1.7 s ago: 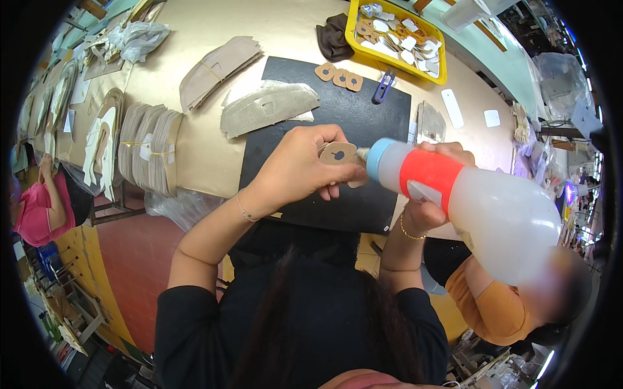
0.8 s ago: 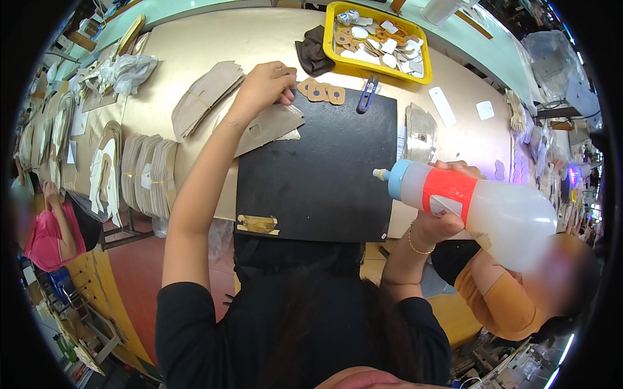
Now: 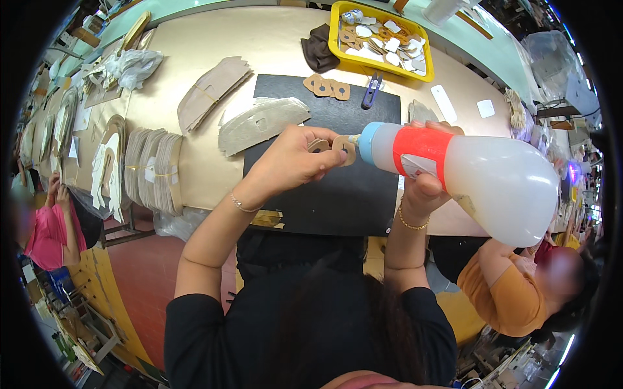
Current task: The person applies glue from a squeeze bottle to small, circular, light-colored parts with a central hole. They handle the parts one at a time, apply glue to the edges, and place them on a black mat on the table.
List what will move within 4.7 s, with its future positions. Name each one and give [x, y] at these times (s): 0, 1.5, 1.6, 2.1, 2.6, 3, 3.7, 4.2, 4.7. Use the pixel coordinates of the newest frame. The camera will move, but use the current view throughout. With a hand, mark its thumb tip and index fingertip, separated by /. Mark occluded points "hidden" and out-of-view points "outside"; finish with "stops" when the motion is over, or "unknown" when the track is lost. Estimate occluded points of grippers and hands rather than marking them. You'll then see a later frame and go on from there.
glue squeeze bottle with red band: [456, 167] [464, 180] [459, 179] [466, 170] [463, 184] [458, 181] [446, 203] [454, 205] [457, 200]
tan part with central hole: [344, 151] [346, 117] [348, 100] stops
tan part with central hole: [318, 148] hidden hidden [328, 112] [354, 137] [360, 148] [358, 126] [362, 129] [321, 94]
tan part with central hole: hidden hidden hidden hidden [332, 143] [333, 147] [320, 130] [325, 131] [333, 132]
left hand: [346, 153]/[346, 158] [349, 122]/[341, 121] [349, 101]/[339, 94] [329, 113]/[332, 108] [353, 145]/[353, 141] [359, 144]/[358, 147] [354, 125]/[349, 131] [358, 127]/[352, 132] [321, 86]/[312, 83]
right hand: [420, 192]/[430, 117] [445, 217]/[428, 147] [445, 213]/[424, 148] [457, 199]/[441, 135] [427, 207]/[451, 133] [419, 204]/[453, 134] [396, 231]/[439, 155] [410, 239]/[436, 159] [421, 234]/[436, 161]

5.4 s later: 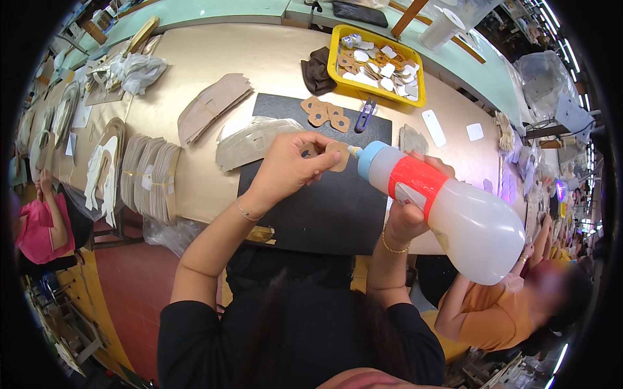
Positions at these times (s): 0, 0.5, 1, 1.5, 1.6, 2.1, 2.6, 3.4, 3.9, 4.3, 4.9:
glue squeeze bottle with red band: [443, 199] [440, 196] [432, 197] [440, 204] [439, 204] [442, 203] [439, 205] [433, 215] [438, 213] [443, 207] [440, 227]
tan part with central hole: [337, 156] [340, 162] [342, 155] [332, 135] [331, 121] stops
tan part with central hole: [309, 152] [311, 158] [313, 154] [312, 145] [312, 144] [312, 136] [338, 163] [337, 156] [325, 140] [315, 113] [315, 113]
tan part with central hole: hidden hidden hidden hidden hidden [290, 136] [314, 168] [311, 165] [321, 165] [329, 165] [341, 165]
left hand: [339, 155]/[337, 153] [339, 159]/[338, 160] [342, 154]/[339, 152] [332, 133]/[325, 134] [329, 116]/[319, 113] [312, 134]/[312, 126] [344, 172]/[341, 168] [336, 158]/[335, 153] [323, 140]/[319, 134] [288, 120]/[283, 110] [334, 163]/[336, 154]
right hand: [407, 221]/[431, 153] [401, 214]/[430, 152] [395, 218]/[418, 158] [424, 229]/[421, 170] [421, 228]/[420, 171] [427, 227]/[426, 166] [404, 231]/[424, 160] [392, 242]/[414, 169] [412, 245]/[415, 175] [423, 234]/[422, 173] [397, 253]/[438, 184]

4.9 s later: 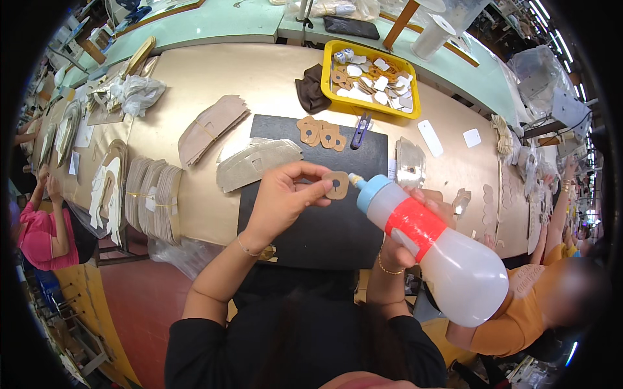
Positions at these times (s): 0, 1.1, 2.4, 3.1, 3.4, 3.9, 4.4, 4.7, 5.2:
glue squeeze bottle with red band: [434, 241] [422, 236] [387, 166] [387, 159] stops
tan part with central hole: [336, 185] [341, 185] [310, 133] stops
bunch of tan and white holed parts: hidden hidden hidden hidden [366, 81] [365, 86] [366, 90] [368, 65] [335, 116]
left hand: [329, 182]/[331, 173] [336, 184]/[337, 179] [352, 89]/[363, 82] [358, 87]/[363, 83] [358, 81]/[358, 74] [359, 89]/[365, 80] [360, 93]/[363, 85] [367, 75]/[372, 68] [319, 98]/[339, 107]
right hand: [392, 268]/[430, 199] [380, 269]/[400, 197] [381, 166]/[374, 155] [383, 159]/[374, 151] [381, 158]/[373, 151] [380, 156]/[371, 151] [378, 156]/[367, 151] [381, 157]/[368, 151] [386, 156]/[371, 148]

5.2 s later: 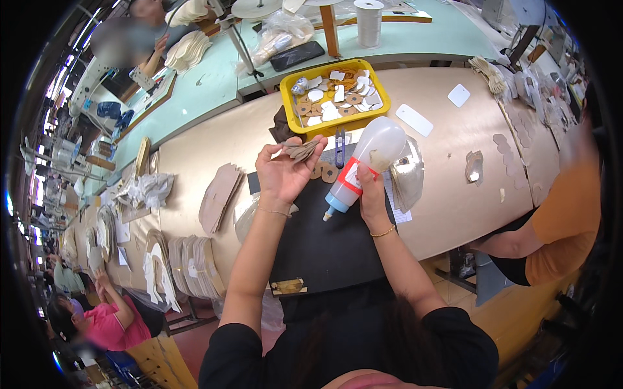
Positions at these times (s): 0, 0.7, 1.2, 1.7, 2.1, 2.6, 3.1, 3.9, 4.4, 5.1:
glue squeeze bottle with red band: [366, 164] [345, 183] [344, 194] [345, 196] [350, 193] [352, 191] [359, 190] [359, 187] [368, 186] [350, 204]
bunch of tan and white holed parts: [301, 151] [297, 187] [300, 199] [307, 206] [309, 208] [314, 210] stops
left hand: [281, 143]/[300, 142] [294, 183]/[290, 159] [286, 182]/[293, 172] [293, 185]/[302, 179] [297, 186]/[302, 180] [303, 189]/[307, 178] [301, 192]/[309, 184] [313, 193]/[316, 193] [310, 193]/[318, 187] [311, 191]/[315, 180]
right hand: [364, 163]/[352, 161] [356, 176]/[326, 184] [347, 196]/[325, 193] [348, 198]/[325, 197] [351, 194]/[332, 187] [358, 191]/[335, 186] [371, 182]/[338, 182] [369, 184]/[340, 180] [387, 177]/[343, 179] [354, 214]/[331, 200]

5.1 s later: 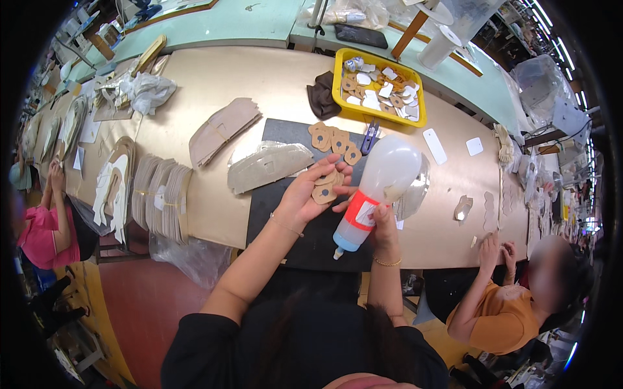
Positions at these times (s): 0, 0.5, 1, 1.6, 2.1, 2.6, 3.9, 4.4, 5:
glue squeeze bottle with red band: [377, 194] [370, 193] [375, 189] [403, 194] [377, 193] [364, 188] [372, 197] [355, 201] [357, 199]
bunch of tan and white holed parts: [327, 187] [333, 192] [330, 189] [322, 188] [321, 198] [317, 201] [317, 211] [311, 206] [311, 196]
left hand: [331, 164]/[336, 156] [336, 171]/[343, 161] [330, 164]/[341, 163] [330, 185]/[334, 164] [328, 202]/[328, 163] [322, 206]/[323, 168] [312, 218]/[328, 187] [313, 209]/[320, 177] [307, 206]/[301, 151]
right hand: [386, 205]/[352, 182] [373, 207]/[351, 183] [389, 198]/[349, 190] [424, 205]/[374, 193] [393, 192]/[353, 173] [378, 182]/[347, 167] [393, 194]/[348, 192] [377, 196]/[335, 200] [377, 193]/[331, 206]

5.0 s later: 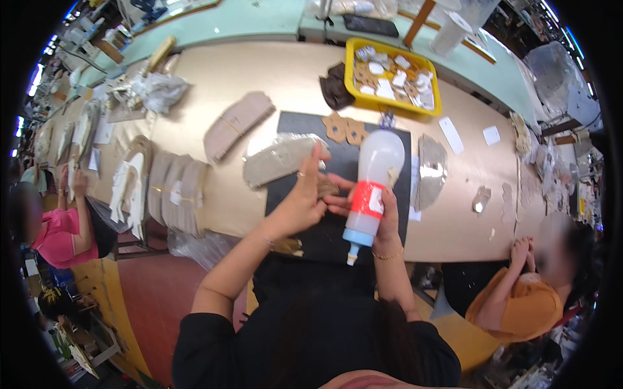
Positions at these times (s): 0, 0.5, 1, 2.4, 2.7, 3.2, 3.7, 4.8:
glue squeeze bottle with red band: [373, 190] [377, 188] [376, 187] [426, 201] [439, 202] [473, 229] [481, 211] [451, 215]
bunch of tan and white holed parts: [326, 187] [320, 192] [325, 195] [321, 189] [325, 189] [326, 178] [343, 183] [347, 189]
left hand: [323, 197]/[315, 142] [331, 209]/[339, 157] [334, 185]/[345, 165] [314, 179]/[323, 170] [323, 183]/[332, 171] [335, 180]/[337, 167] [358, 182]/[356, 174] [361, 189]/[359, 186]
right hand: [393, 183]/[346, 197] [398, 179]/[354, 198] [395, 179]/[355, 193] [444, 220]/[395, 199] [451, 223]/[412, 188] [438, 253]/[474, 191] [462, 249]/[472, 173] [409, 237]/[443, 172]

